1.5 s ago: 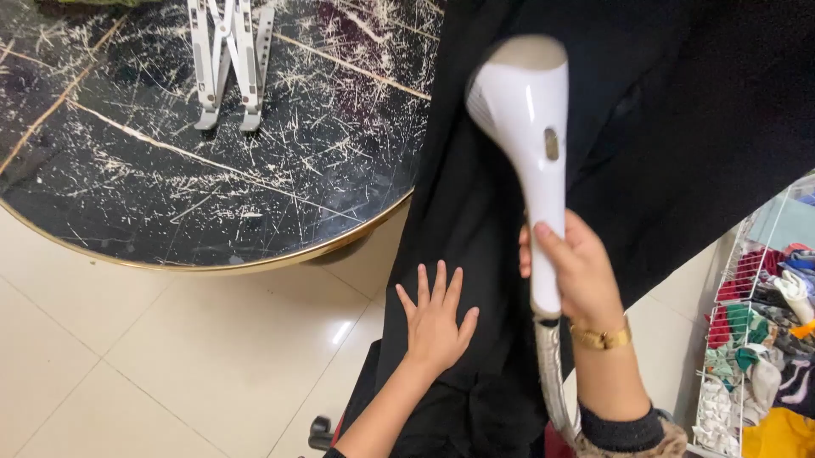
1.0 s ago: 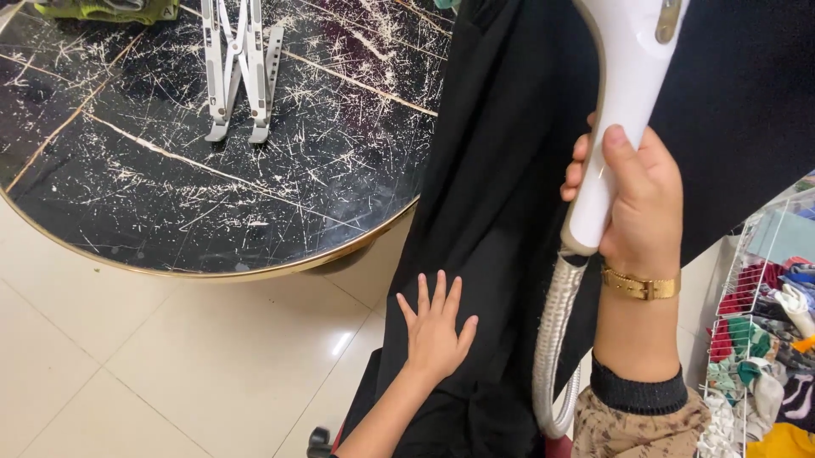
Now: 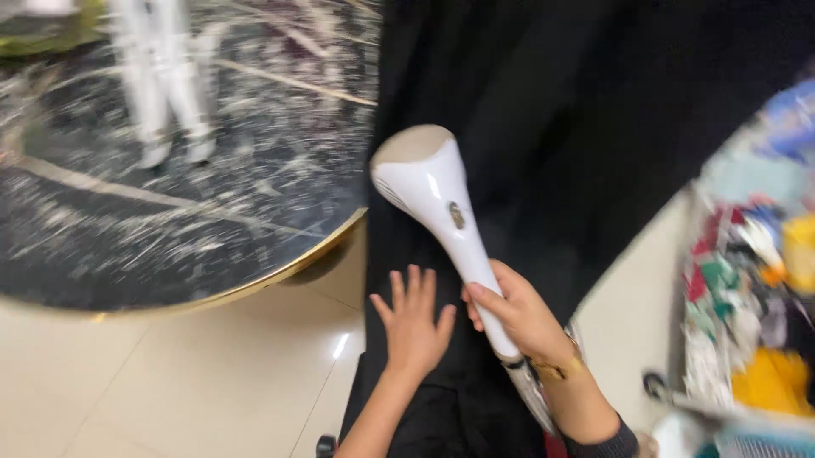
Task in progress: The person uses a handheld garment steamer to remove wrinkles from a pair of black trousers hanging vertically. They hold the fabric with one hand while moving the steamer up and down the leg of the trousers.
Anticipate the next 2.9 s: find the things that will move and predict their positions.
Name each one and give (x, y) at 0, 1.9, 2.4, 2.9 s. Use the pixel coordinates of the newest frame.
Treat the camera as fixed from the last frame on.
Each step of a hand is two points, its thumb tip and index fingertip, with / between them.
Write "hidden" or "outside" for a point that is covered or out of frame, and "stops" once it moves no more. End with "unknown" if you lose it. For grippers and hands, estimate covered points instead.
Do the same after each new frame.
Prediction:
white handheld garment steamer: (450, 226) (480, 286) (461, 272) (491, 325)
black trousers: (535, 178) hidden hidden (565, 207)
right hand: (471, 285)/(462, 274) (486, 353)/(466, 331) (452, 353)/(447, 324) (489, 384)/(493, 366)

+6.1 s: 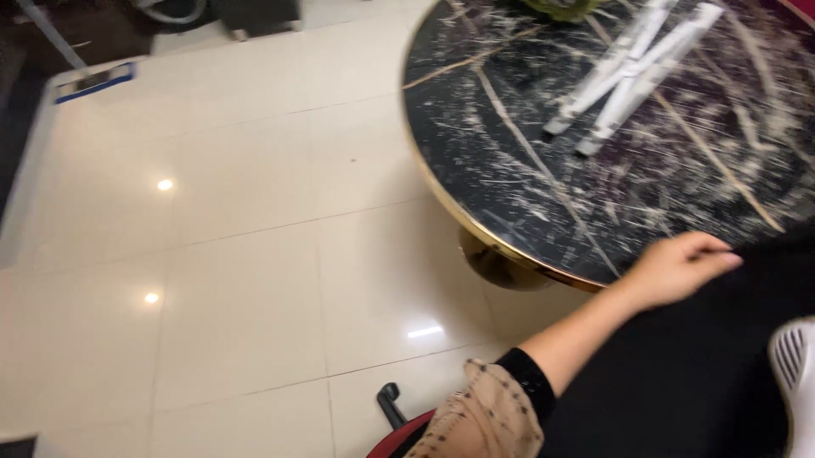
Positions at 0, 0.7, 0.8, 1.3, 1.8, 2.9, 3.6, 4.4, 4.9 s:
white handheld garment steamer: (797, 375) outside outside outside outside outside outside outside outside
black trousers: (681, 369) outside outside outside outside outside outside outside outside
left hand: (735, 261)/(731, 254) (802, 273)/(799, 267) (809, 274)/(800, 263) (680, 214)/(677, 213) (684, 223)/(682, 224) (701, 225)/(703, 227) (699, 221)/(701, 225) (706, 224)/(705, 230) (698, 225)/(702, 228)
right hand: (751, 454)/(722, 419) outside outside outside outside outside outside outside outside

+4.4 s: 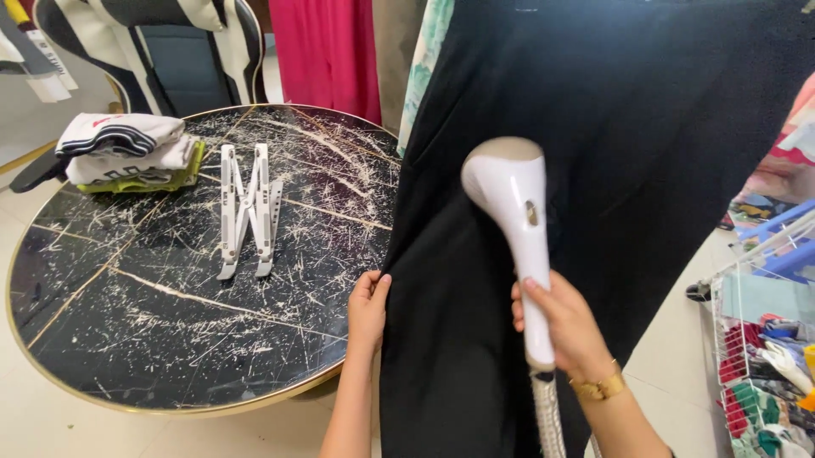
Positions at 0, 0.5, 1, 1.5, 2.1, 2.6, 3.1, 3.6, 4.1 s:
white handheld garment steamer: (523, 232) (646, 164) (572, 227) (521, 299) (521, 303) (537, 267) (509, 338) (526, 324) (510, 291)
black trousers: (573, 210) (554, 213) (538, 232) (552, 213) (549, 215) (563, 214) (536, 236) stops
left hand: (386, 277)/(389, 280) (386, 279)/(389, 279) (383, 279)/(387, 279) (383, 278)/(386, 283) (382, 285)/(384, 282) (379, 287)/(380, 280) (377, 281)/(378, 275) (372, 277)/(373, 271) (371, 277)/(370, 269)
right hand: (525, 281)/(520, 290) (628, 215)/(614, 209) (570, 277)/(558, 268) (527, 350)/(517, 344) (528, 353)/(517, 346) (539, 316)/(529, 307) (517, 388)/(508, 380) (535, 378)/(530, 374) (522, 345)/(512, 338)

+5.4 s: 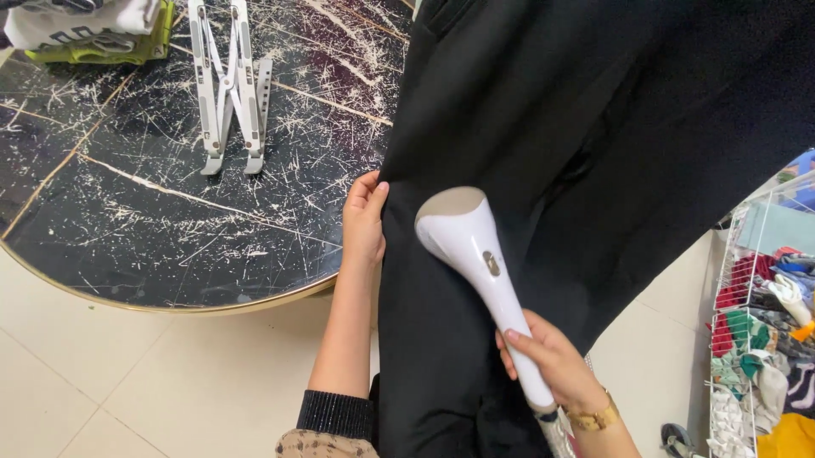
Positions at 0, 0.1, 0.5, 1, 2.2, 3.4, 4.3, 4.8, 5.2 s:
white handheld garment steamer: (485, 277) (491, 259) (535, 189) (473, 246) (458, 317) (475, 233) (458, 243) (498, 162) (555, 111)
black trousers: (560, 172) (559, 170) (578, 172) (564, 175) (559, 185) (575, 156) (583, 142) (591, 146) (617, 144)
left hand: (385, 185)/(384, 174) (385, 185)/(384, 174) (386, 186)/(385, 177) (391, 188)/(388, 178) (397, 191)/(403, 179) (404, 205)/(409, 180) (396, 198)/(400, 178) (398, 203)/(403, 186) (398, 204)/(402, 188)
right hand: (505, 333)/(503, 335) (508, 315)/(504, 317) (542, 252)/(527, 240) (493, 303)/(488, 309) (483, 372)/(482, 379) (488, 294)/(472, 280) (472, 305)/(455, 290) (502, 227)/(484, 214) (538, 191)/(521, 171)

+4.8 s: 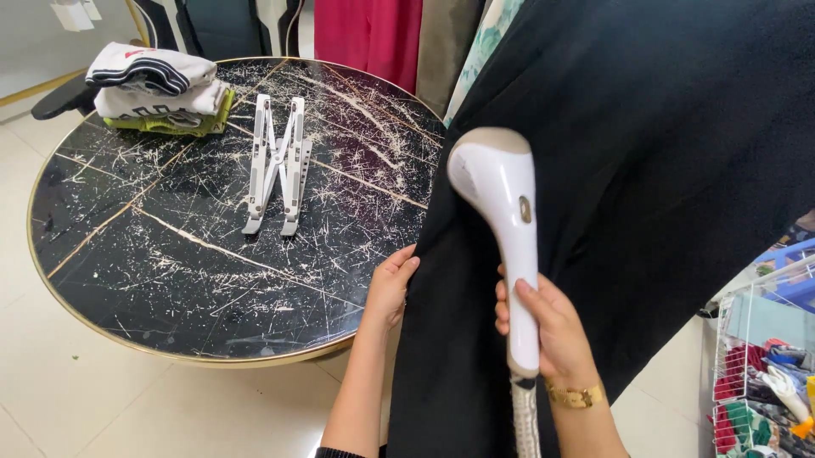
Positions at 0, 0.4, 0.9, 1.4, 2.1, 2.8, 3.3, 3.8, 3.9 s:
white handheld garment steamer: (513, 229) (560, 192) (467, 263) (627, 159) (661, 251) outside (674, 301) (572, 397) (566, 406)
black trousers: (586, 223) (608, 223) (568, 230) (551, 215) (568, 241) (572, 248) (559, 252) (551, 250) (551, 252)
left hand: (418, 260)/(423, 246) (418, 261)/(422, 248) (413, 263)/(418, 254) stops
right hand: (517, 283)/(500, 271) (548, 253)/(533, 237) (474, 319)/(464, 310) (606, 224)/(592, 212) (647, 295)/(630, 286) (782, 288)/(766, 280) (656, 344)/(648, 340) (567, 439)/(565, 446) (563, 447)/(559, 449)

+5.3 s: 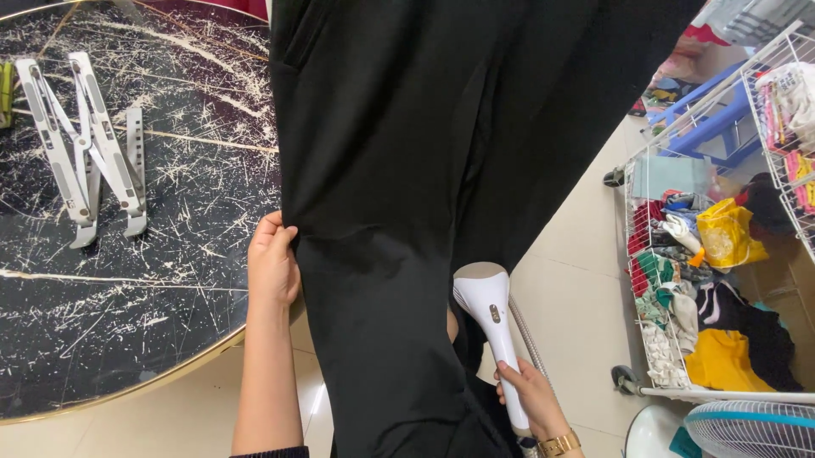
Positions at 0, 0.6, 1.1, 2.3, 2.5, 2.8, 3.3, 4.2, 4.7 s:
white handheld garment steamer: (494, 326) (513, 324) (503, 328) (515, 336) (516, 347) (571, 344) (518, 358) (478, 216) (470, 241)
black trousers: (439, 178) (435, 184) (431, 195) (434, 197) (431, 202) (425, 203) (417, 217) stops
left hand: (294, 230)/(290, 217) (289, 223)/(287, 210) (299, 224)/(284, 209) (453, 375)/(434, 348) (469, 372)/(437, 340) (474, 382)/(476, 366) (440, 362)/(449, 371) (440, 370)/(447, 373) (440, 373)/(451, 365)
right hand: (498, 363)/(494, 364) (516, 362)/(512, 367) (507, 364)/(504, 372) (521, 380)/(516, 385) (523, 388)/(517, 394) (569, 388)/(563, 388) (532, 411)/(526, 405) (479, 260)/(477, 268) (474, 284)/(473, 290)

